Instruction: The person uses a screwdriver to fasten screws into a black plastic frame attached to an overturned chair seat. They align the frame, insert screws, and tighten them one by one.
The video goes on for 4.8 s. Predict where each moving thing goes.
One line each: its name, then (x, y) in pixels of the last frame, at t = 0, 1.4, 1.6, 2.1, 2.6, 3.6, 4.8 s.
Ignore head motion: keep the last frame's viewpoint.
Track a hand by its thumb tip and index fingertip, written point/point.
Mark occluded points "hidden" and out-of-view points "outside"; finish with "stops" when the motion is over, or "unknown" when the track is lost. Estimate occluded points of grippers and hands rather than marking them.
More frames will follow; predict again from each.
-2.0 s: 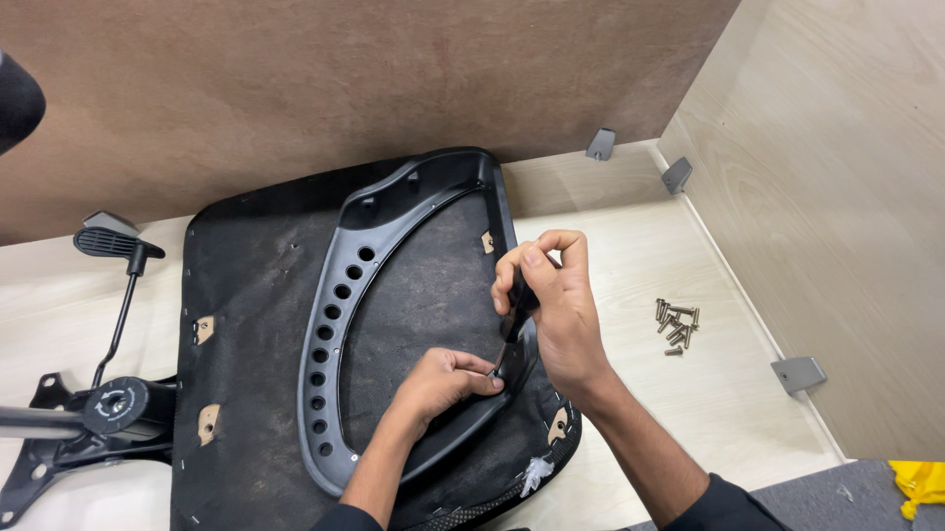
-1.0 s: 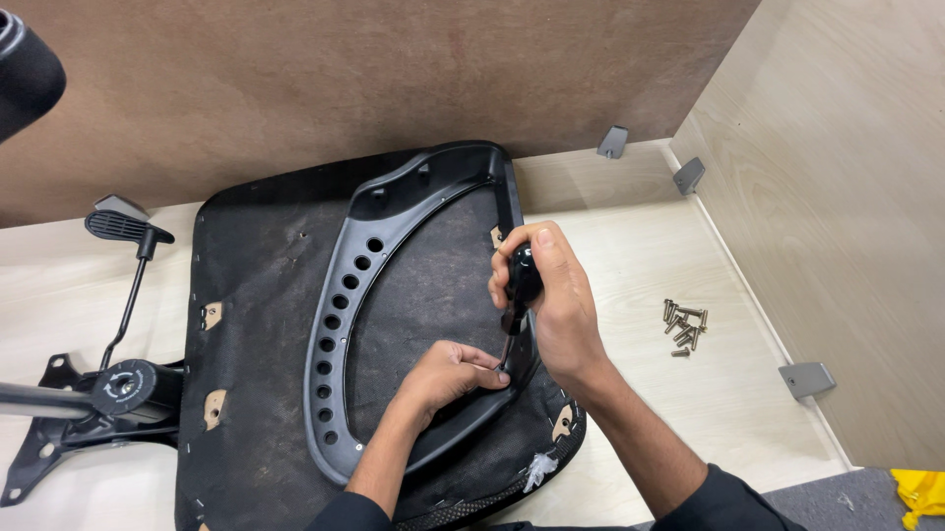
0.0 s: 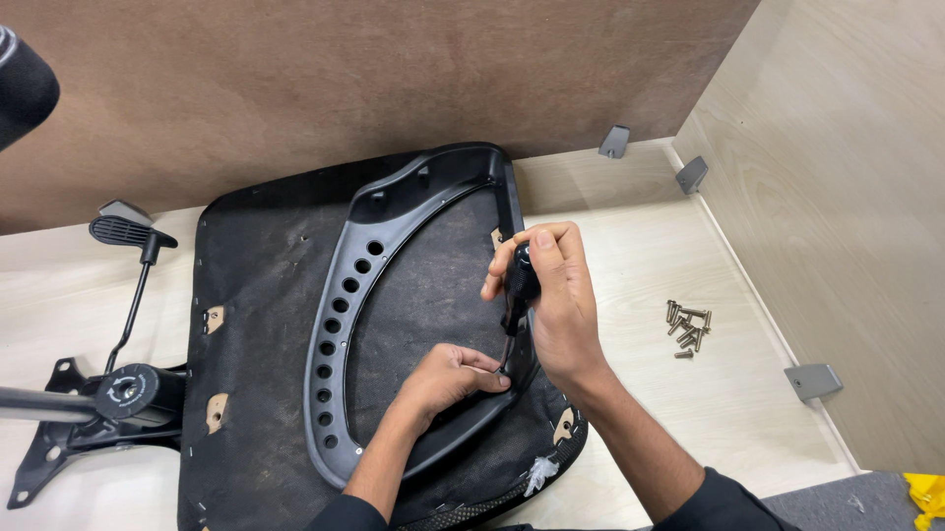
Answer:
right hand: (549, 233)/(521, 249) (555, 237)/(509, 261) (557, 242)/(512, 254) (548, 244)/(514, 259) (533, 245)/(515, 251) (544, 243)/(534, 247) (566, 235)/(519, 249)

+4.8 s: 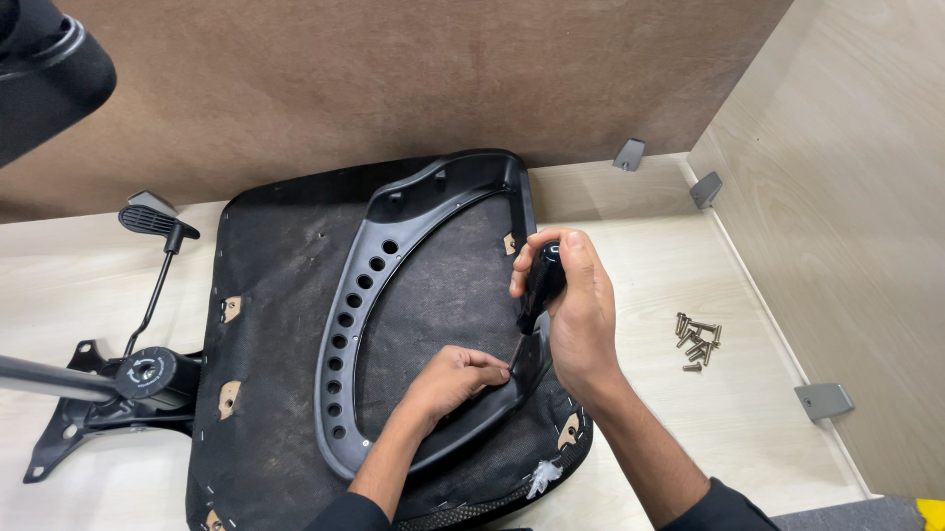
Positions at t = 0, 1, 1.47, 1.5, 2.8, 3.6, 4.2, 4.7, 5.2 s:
black-handled screwdriver: (537, 295) (536, 298) (535, 304) (532, 304) (539, 299) (529, 296) (534, 297) (543, 295) (557, 299)
right hand: (577, 236)/(530, 249) (560, 244)/(544, 255) (563, 250)/(538, 259) (560, 252)/(540, 258) (575, 244)/(541, 255) (562, 243)/(530, 257) (575, 243)/(539, 249) (597, 240)/(531, 254) (617, 243)/(553, 258)

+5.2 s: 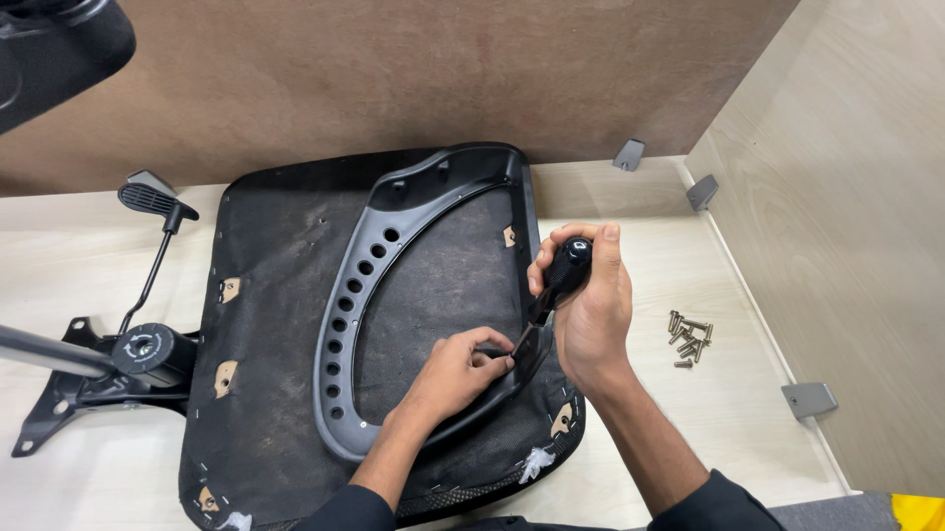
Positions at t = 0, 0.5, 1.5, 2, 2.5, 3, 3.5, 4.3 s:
black-handled screwdriver: (558, 283) (602, 287) (688, 427) (765, 480) (741, 389) (758, 387) (711, 356) (514, 368)
small silver screw: (511, 355) (507, 355) (614, 388) (683, 403) (703, 368) (686, 369) stops
left hand: (508, 364)/(508, 355) (504, 361)/(498, 358) (636, 418)/(627, 404) (713, 429)/(705, 409) (702, 404)/(697, 394) (684, 395)/(680, 390) (476, 355)/(467, 353) (433, 407)/(441, 394)
right hand: (620, 230)/(556, 243) (691, 242)/(624, 241) (641, 409)/(641, 407) (715, 416)/(705, 424) (726, 378)/(725, 381) (734, 371)/(740, 370) (706, 283)/(702, 281) (535, 298)/(512, 324)

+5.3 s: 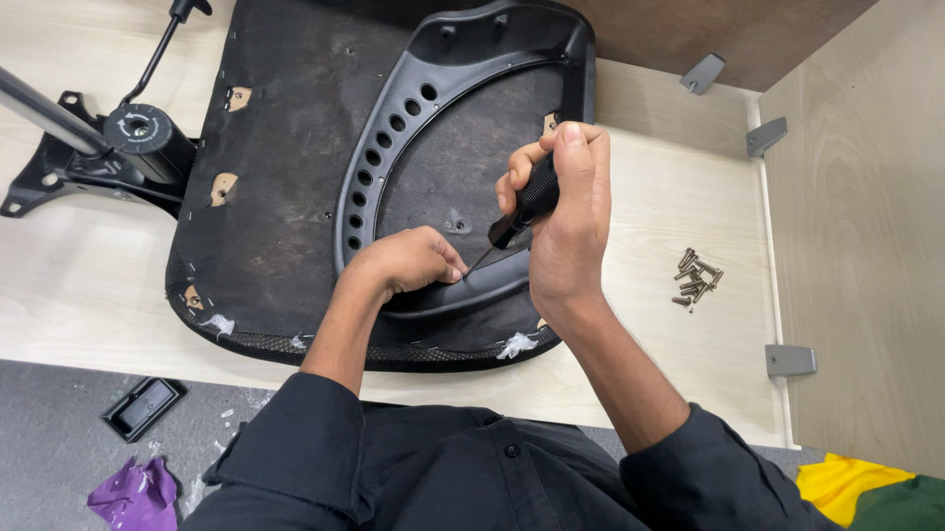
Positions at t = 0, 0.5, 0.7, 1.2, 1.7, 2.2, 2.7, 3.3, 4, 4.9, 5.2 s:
black-handled screwdriver: (526, 207) (531, 210) (531, 210) (527, 226) (528, 221) (529, 218) (541, 227) (519, 219) (521, 213) (517, 209) (514, 201)
left hand: (457, 279)/(462, 275) (457, 284)/(465, 283) (460, 280)/(468, 281) (461, 283)/(470, 284) (460, 292)/(464, 282) (456, 309)/(460, 287) stops
right hand: (578, 131)/(548, 153) (589, 139)/(568, 163) (585, 155)/(561, 170) (571, 164)/(562, 189) (577, 158)/(533, 195) (580, 162)/(532, 189) (600, 172)/(576, 185) (559, 163)/(511, 198) (560, 157)/(506, 192) (547, 157)/(535, 173) (547, 153)/(514, 173)

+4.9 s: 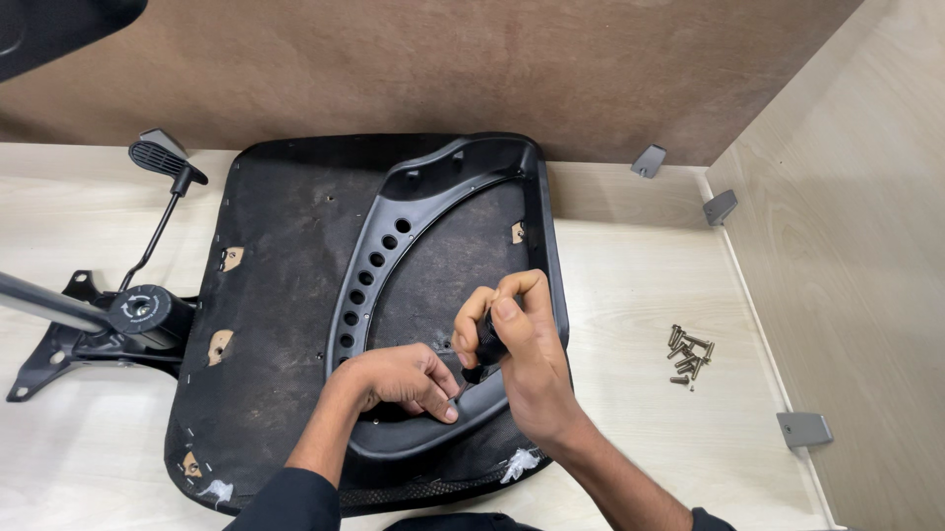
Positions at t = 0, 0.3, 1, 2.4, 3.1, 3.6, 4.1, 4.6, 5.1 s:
right hand: (503, 296)/(497, 307) (503, 292)/(479, 310) (489, 303)/(459, 332) (500, 294)/(458, 316) (507, 289)/(467, 315) (489, 298)/(459, 319) (488, 288)/(477, 301) (484, 299)/(475, 306) (501, 283)/(462, 314)

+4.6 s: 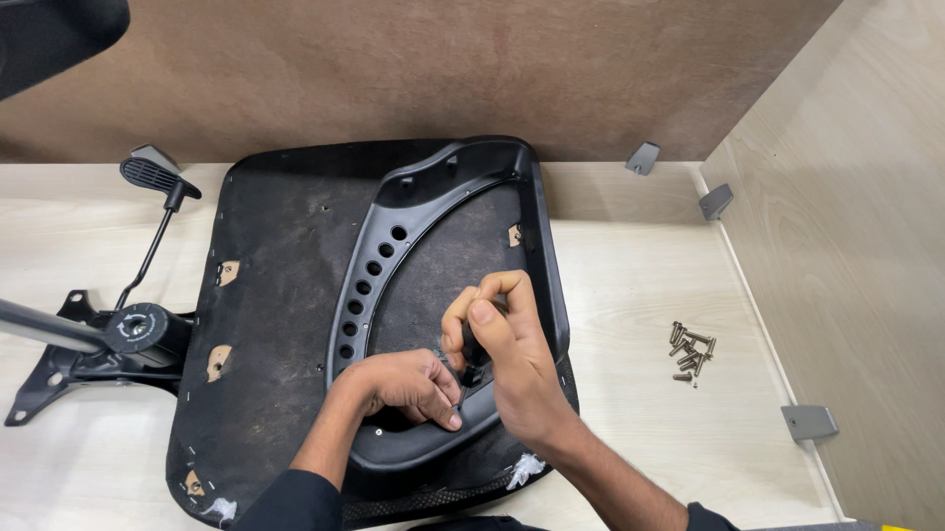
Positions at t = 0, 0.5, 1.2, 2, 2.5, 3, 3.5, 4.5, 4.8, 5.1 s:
right hand: (482, 303)/(473, 310) (499, 287)/(461, 319) (499, 293)/(462, 307) (482, 292)/(476, 307) (477, 310)/(467, 312) (501, 286)/(456, 319) (493, 293)/(468, 308) (504, 295)/(482, 297) (499, 292)/(471, 308) (515, 291)/(486, 301)

